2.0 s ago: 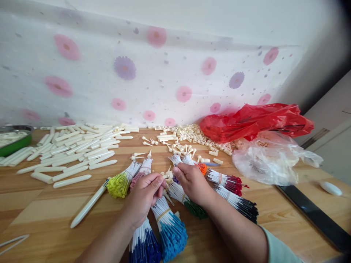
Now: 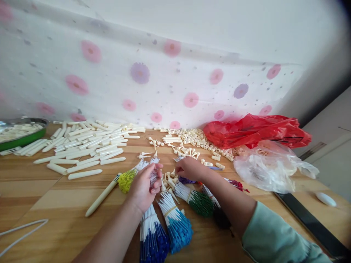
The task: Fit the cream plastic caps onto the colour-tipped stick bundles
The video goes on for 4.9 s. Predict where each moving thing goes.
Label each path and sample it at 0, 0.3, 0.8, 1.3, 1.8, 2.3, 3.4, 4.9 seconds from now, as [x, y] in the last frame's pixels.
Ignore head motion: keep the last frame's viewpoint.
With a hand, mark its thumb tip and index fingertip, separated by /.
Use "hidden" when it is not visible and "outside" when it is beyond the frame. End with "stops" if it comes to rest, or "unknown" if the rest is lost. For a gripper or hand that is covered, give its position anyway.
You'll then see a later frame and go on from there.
cream plastic cap with stem: hidden hidden [164, 177] [170, 172] [172, 173] [170, 179] [178, 178] [178, 178]
small clear plastic packet: [154, 178] [163, 187] [161, 187] [165, 191] [165, 192] [165, 187] hidden hidden
left hand: [157, 164]/[162, 166] [166, 166]/[169, 176] [164, 168]/[167, 174] [168, 172]/[170, 181] [168, 173]/[171, 181] [168, 172]/[172, 179] [176, 179]/[169, 191] [178, 179]/[171, 192]
right hand: [181, 173]/[179, 173] [175, 172]/[174, 176] [172, 186]/[164, 187] [171, 196]/[171, 193] [176, 191]/[172, 195] [180, 178]/[179, 180] [182, 173]/[185, 178] [182, 173]/[186, 181]

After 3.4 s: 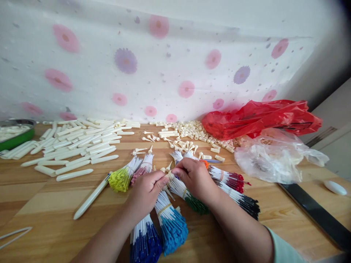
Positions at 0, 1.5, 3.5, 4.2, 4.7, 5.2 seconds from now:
cream plastic cap with stem: [169, 175] [169, 175] [170, 176] [164, 164] hidden hidden
small clear plastic packet: hidden hidden hidden hidden [142, 175] [149, 181]
right hand: [173, 170]/[177, 175] [173, 170]/[178, 178] [174, 172]/[176, 177] [169, 155]/[174, 162] [169, 163]/[165, 163] [162, 167]/[162, 168]

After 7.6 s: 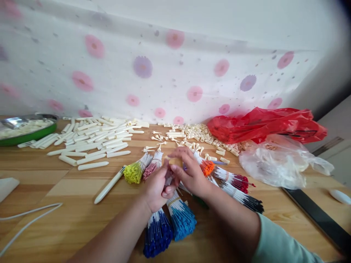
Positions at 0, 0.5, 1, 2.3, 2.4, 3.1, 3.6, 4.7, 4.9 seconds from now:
cream plastic cap with stem: [171, 162] [171, 160] [183, 170] [182, 170] [182, 170] [182, 172] [180, 169] hidden hidden
small clear plastic packet: [168, 181] [171, 185] hidden hidden hidden hidden hidden [156, 166] [158, 169]
left hand: [171, 159]/[174, 173] [172, 161]/[176, 175] [182, 169]/[179, 184] [183, 169]/[182, 177] [183, 169]/[182, 177] [184, 170]/[180, 179] [183, 169]/[180, 177] [158, 157]/[161, 156] [159, 154]/[165, 161]
right hand: [172, 165]/[167, 159] [173, 175]/[172, 176] [186, 168]/[187, 168] [184, 166]/[189, 175] [184, 166]/[189, 174] [184, 167]/[188, 175] [183, 168]/[187, 174] [176, 168]/[168, 171] [176, 163]/[171, 164]

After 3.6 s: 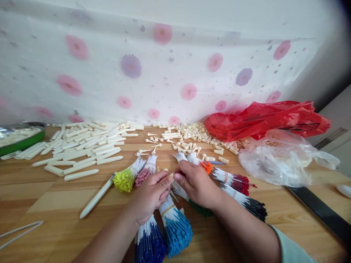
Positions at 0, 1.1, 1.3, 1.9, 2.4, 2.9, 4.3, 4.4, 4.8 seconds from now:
cream plastic cap with stem: hidden hidden hidden [165, 168] [171, 171] [174, 174] stops
small clear plastic packet: hidden [146, 173] [149, 177] [159, 188] hidden hidden hidden hidden hidden
left hand: [175, 176]/[172, 185] [149, 163]/[151, 162] [150, 160]/[156, 167] [163, 167]/[164, 177] [170, 173]/[172, 182] [173, 175]/[172, 190] stops
right hand: [175, 174]/[180, 181] [171, 173]/[163, 176] [169, 167]/[164, 169] [166, 184]/[162, 184] [180, 169]/[183, 167] [177, 172]/[181, 179] stops

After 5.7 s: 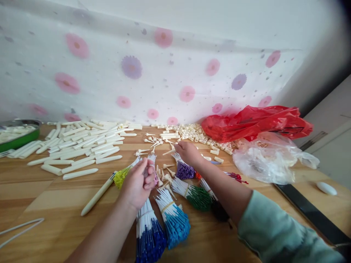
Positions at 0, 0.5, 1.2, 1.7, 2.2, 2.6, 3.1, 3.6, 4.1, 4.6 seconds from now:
cream plastic cap with stem: hidden hidden [166, 164] [163, 171] [164, 170] [174, 172] stops
small clear plastic packet: [146, 172] [153, 178] [163, 187] hidden hidden hidden hidden hidden hidden hidden
left hand: [153, 160]/[154, 165] [148, 161]/[150, 162] [168, 168]/[171, 179] [164, 164]/[167, 169] [165, 165]/[162, 172] [175, 175]/[167, 188] [174, 175]/[165, 188] [173, 175]/[165, 188] [175, 176]/[170, 190] [174, 177]/[170, 189]
right hand: [175, 147]/[177, 155] [170, 165]/[168, 165] [165, 171]/[167, 173] [165, 179]/[161, 175] [164, 181]/[160, 181] [178, 166]/[177, 164] [178, 170]/[179, 171] [178, 170]/[179, 173] [178, 170]/[184, 178] [177, 166]/[184, 176]

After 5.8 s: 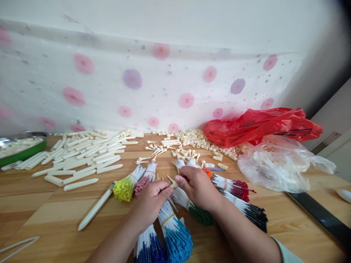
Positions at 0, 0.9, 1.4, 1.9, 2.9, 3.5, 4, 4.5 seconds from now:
cream plastic cap with stem: [173, 182] [173, 183] [168, 173] hidden hidden hidden hidden hidden
cream plastic cap with stem: hidden hidden hidden hidden [163, 175] [168, 175] [172, 180] [172, 181]
left hand: [174, 186]/[169, 200] [173, 186]/[167, 200] [164, 178]/[161, 189] [148, 174]/[145, 171] [162, 173]/[166, 185] [167, 177]/[167, 187] [168, 179]/[170, 191] [171, 181]/[169, 195]
right hand: [176, 177]/[183, 185] [176, 177]/[183, 184] [171, 161]/[174, 171] [169, 162]/[172, 161] [165, 189]/[164, 187] [165, 193]/[160, 194] [177, 177]/[177, 175] [176, 179]/[178, 184]

